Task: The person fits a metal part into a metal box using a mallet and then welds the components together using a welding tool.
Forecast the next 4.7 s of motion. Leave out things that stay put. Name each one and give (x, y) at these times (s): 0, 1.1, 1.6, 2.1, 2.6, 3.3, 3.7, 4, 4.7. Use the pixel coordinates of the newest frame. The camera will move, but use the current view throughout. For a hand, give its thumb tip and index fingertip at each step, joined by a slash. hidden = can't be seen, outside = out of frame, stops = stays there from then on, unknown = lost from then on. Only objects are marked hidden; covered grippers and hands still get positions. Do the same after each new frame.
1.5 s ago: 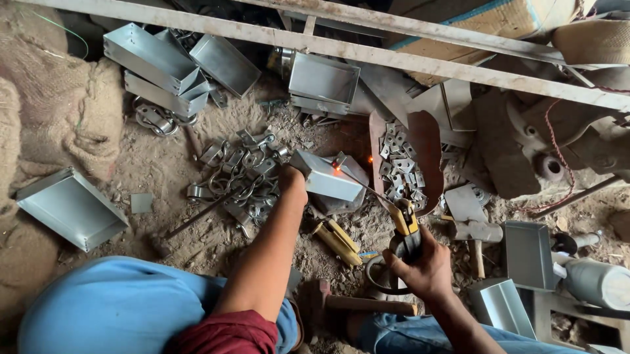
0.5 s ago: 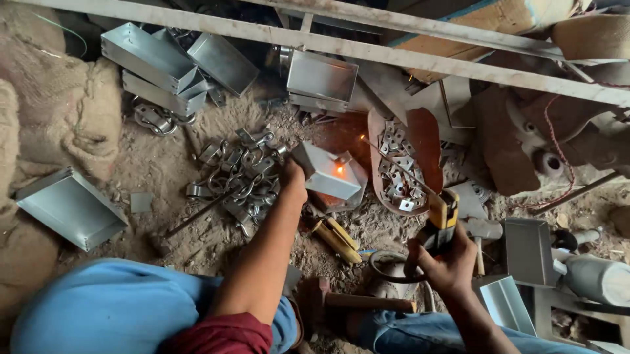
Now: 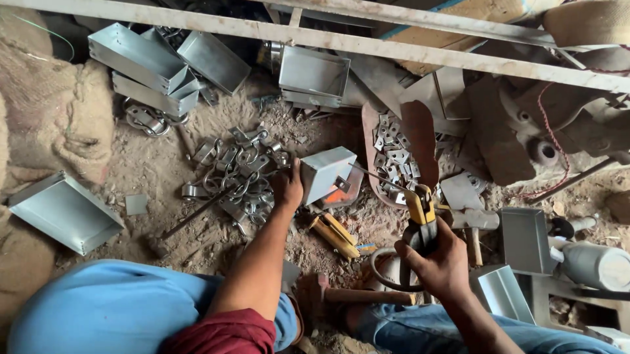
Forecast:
grey metal box with welded tab: (327, 174) (332, 180) (327, 176) (328, 176) (330, 177) (328, 174) (320, 173) (317, 171) (319, 190)
yellow and black welding electrode holder: (422, 220) (412, 223) (409, 226) (406, 226) (403, 224) (421, 219) (421, 220) (422, 220) (444, 210)
left hand: (296, 161)/(299, 175) (299, 158)/(293, 157) (297, 158)/(296, 172) (303, 161)/(302, 174) (304, 169)/(298, 157) (301, 157)/(299, 162) (285, 157)/(290, 169) (273, 162)/(285, 167) (283, 183)/(294, 190)
right hand: (400, 244)/(413, 226) (398, 253)/(407, 235) (390, 252)/(401, 228) (385, 252)/(398, 238) (385, 253)/(402, 239) (398, 243)/(411, 223) (398, 243)/(412, 224) (399, 244)/(412, 228) (416, 233)/(426, 226)

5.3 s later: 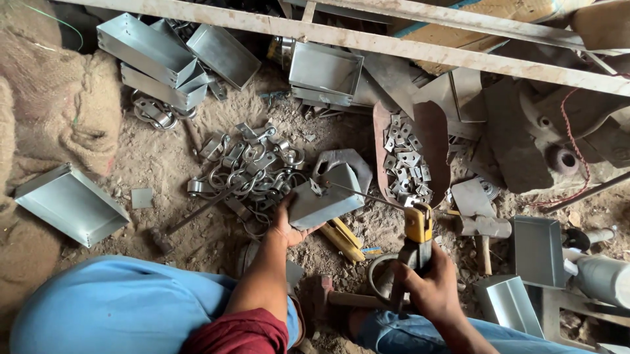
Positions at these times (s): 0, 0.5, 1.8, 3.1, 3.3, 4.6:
yellow and black welding electrode holder: (417, 238) (405, 239) (402, 242) (395, 246) stops
right hand: (398, 266)/(406, 256) (382, 266)/(392, 252) (390, 264)/(396, 249) (374, 272)/(384, 249) (380, 274)/(392, 259) (376, 269)/(387, 248)

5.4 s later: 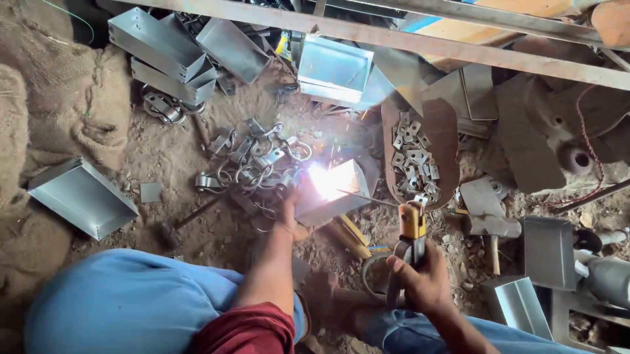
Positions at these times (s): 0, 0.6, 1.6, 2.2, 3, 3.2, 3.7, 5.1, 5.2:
grey metal box with welded tab: (332, 194) (334, 192) (354, 169) (352, 160) stops
yellow and black welding electrode holder: (411, 236) (450, 226) (476, 224) (418, 212) (419, 216) (421, 216) (416, 215) (443, 207) (446, 207)
left hand: (295, 187)/(314, 192) (298, 185)/(322, 194) (331, 147)/(315, 148) (409, 203)/(418, 212) (413, 211)/(420, 220) (413, 210)/(420, 218) (412, 209)/(418, 217) (388, 189)/(393, 200) (358, 161)/(362, 174)
right hand: (392, 260)/(401, 254) (426, 247)/(429, 242) (444, 242)/(452, 236) (399, 234)/(415, 212) (398, 235)/(415, 216) (400, 236)/(415, 216) (398, 237)/(415, 214) (416, 224)/(427, 213) (418, 223)/(429, 214)

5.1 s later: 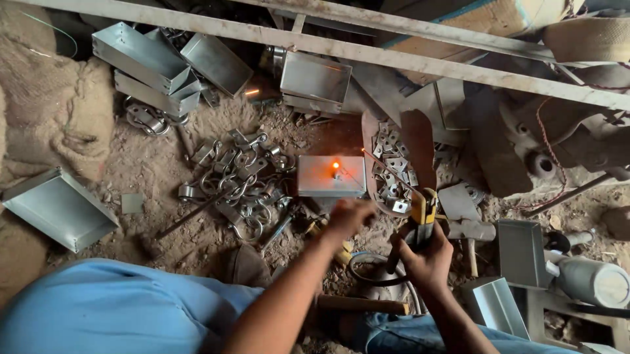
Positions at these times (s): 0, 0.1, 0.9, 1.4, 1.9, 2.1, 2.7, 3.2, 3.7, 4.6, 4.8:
yellow and black welding electrode holder: (422, 219) (425, 219) (426, 215) (446, 209) (560, 208) (563, 209) (553, 212) (554, 207) (519, 212) (476, 219) (481, 220)
small metal plate with hole: hidden hidden hidden hidden hidden hidden hidden hidden (373, 189) (321, 192) (322, 192)
left hand: (369, 203)/(375, 213) (340, 175)/(344, 189) (250, 185)/(242, 192) (250, 186)/(244, 195) (406, 214)/(396, 215) (407, 191)/(405, 190) (403, 162)/(405, 158) (430, 165)/(428, 165) (371, 185)/(373, 184) (323, 198)/(325, 200) (322, 198)/(326, 201)
right hand: (397, 237)/(407, 226) (399, 236)/(410, 226) (398, 233)/(412, 223) (419, 225)/(433, 220) (519, 225)/(537, 225) (522, 227)/(539, 228) (515, 228)/(530, 228) (514, 225)/(530, 226) (487, 233)/(506, 228) (446, 241)/(468, 239) (447, 241)/(464, 235)

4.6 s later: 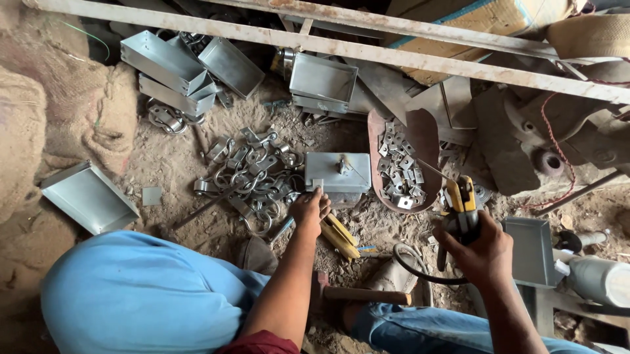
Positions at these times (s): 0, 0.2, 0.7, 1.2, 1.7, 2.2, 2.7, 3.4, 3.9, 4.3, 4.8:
yellow and black welding electrode holder: (464, 208) (469, 209) (408, 213) (377, 202) (372, 203) (367, 204) (365, 203) (375, 203) (365, 201) stops
right hand: (435, 229)/(456, 229) (435, 229)/(453, 223) (387, 236)/(402, 222) (358, 225)/(376, 212) (356, 228)/(370, 214) (349, 226)/(364, 207) (347, 227)/(365, 208) (363, 229)/(380, 203) (350, 225)/(362, 205) (347, 224)/(362, 212) (352, 227)/(365, 214)

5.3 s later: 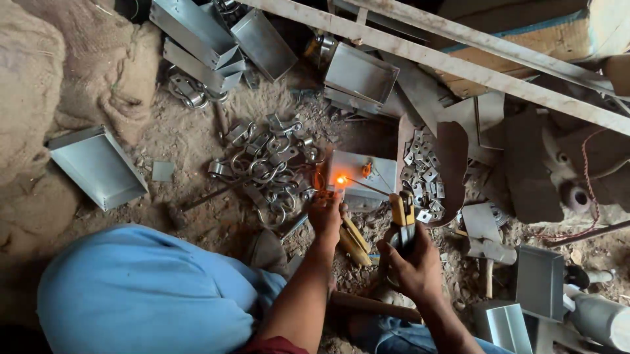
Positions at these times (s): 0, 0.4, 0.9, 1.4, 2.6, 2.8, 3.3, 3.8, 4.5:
yellow and black welding electrode holder: (404, 223) (399, 224) (398, 225) (410, 225) (408, 233) stops
left hand: (339, 192)/(334, 194) (338, 194)/(339, 200) (338, 199)/(340, 207) (340, 193)/(341, 201) (379, 246)/(378, 260) (376, 252)/(370, 257) (378, 249)/(382, 258) (374, 250)/(374, 262) (373, 245)/(377, 256)
right hand: (382, 244)/(395, 227) (377, 244)/(394, 233) (377, 245)/(394, 236) (383, 246)/(401, 234) (387, 246)/(397, 243) (385, 248)/(395, 244) (386, 250)/(394, 243) stops

